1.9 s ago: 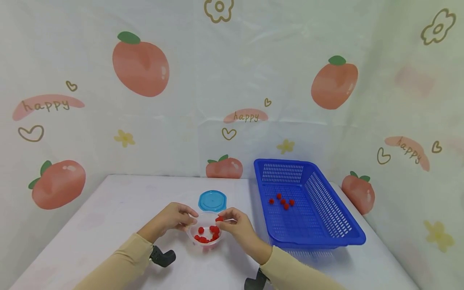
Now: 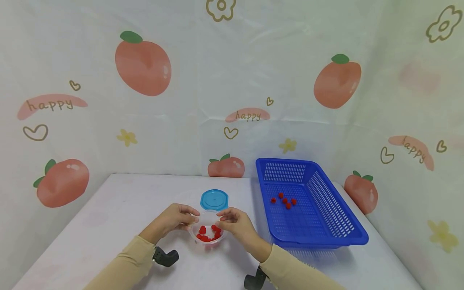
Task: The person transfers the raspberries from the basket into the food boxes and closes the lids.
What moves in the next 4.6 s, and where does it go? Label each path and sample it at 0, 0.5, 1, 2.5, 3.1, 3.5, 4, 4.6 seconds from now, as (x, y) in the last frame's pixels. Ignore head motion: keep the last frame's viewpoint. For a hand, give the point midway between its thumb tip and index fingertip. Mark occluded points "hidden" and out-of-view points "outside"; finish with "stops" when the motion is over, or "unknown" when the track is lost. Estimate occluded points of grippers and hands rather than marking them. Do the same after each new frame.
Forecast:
red raspberry: (294, 201) (294, 201) (294, 201) (294, 201) (294, 201) (294, 201) (294, 203) (291, 191)
right hand: (214, 222) (214, 220) (224, 207) (295, 187) (295, 201) (294, 204) (295, 206) (290, 195)

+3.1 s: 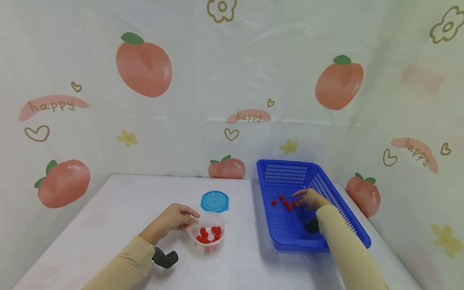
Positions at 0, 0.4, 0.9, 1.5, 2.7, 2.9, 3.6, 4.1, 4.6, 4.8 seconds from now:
red raspberry: (295, 204) (295, 204) (295, 205) (292, 193) (260, 184) (246, 196) (224, 224) stops
right hand: (296, 203) (295, 206) (296, 209) (291, 197) (256, 184) (242, 196) (220, 226) stops

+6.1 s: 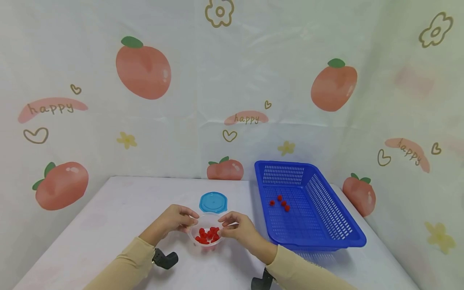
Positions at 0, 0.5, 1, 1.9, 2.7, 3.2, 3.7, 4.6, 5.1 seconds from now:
red raspberry: (286, 209) (286, 209) (286, 209) (286, 209) (286, 209) (287, 208) (287, 208) (288, 188) (285, 174)
right hand: (217, 229) (229, 209) (276, 161) (292, 189) (289, 207) (287, 211) (286, 212) (284, 190) (282, 177)

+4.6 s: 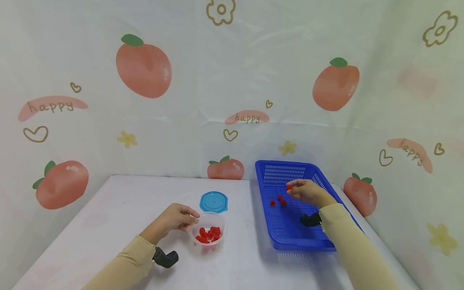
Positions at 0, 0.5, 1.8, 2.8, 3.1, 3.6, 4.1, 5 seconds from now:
red raspberry: (289, 188) (286, 174) (233, 208) (218, 227) (216, 228) (216, 228) hidden hidden
right hand: (285, 190) (283, 177) (227, 212) (213, 231) (212, 231) (212, 232) (212, 232) (231, 201)

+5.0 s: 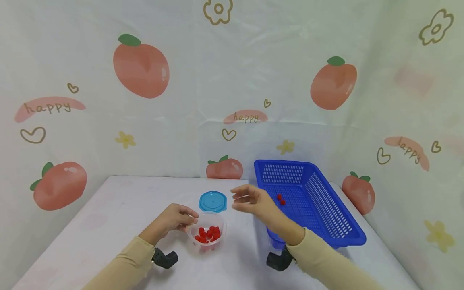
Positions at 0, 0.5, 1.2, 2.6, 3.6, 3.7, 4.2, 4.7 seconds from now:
red raspberry: (282, 202) (282, 202) (282, 202) (282, 202) (286, 174) (284, 173) (267, 175) (239, 200)
right hand: (230, 200) (274, 155) (283, 185) (282, 207) (284, 175) (282, 175) (266, 178) (235, 203)

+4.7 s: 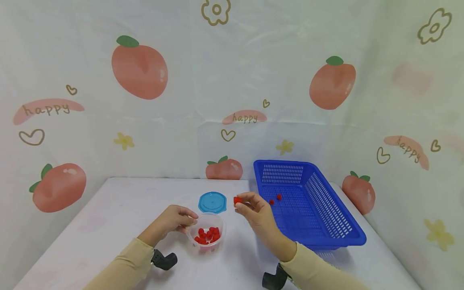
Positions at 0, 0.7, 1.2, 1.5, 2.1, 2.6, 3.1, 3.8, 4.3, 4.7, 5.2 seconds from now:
red raspberry: (238, 201) (219, 224) (218, 226) (218, 226) hidden hidden hidden hidden hidden hidden hidden
right hand: (234, 203) (215, 226) (214, 228) (214, 228) (215, 229) (214, 229) (215, 224) (267, 158) (280, 171) (278, 186) (279, 197)

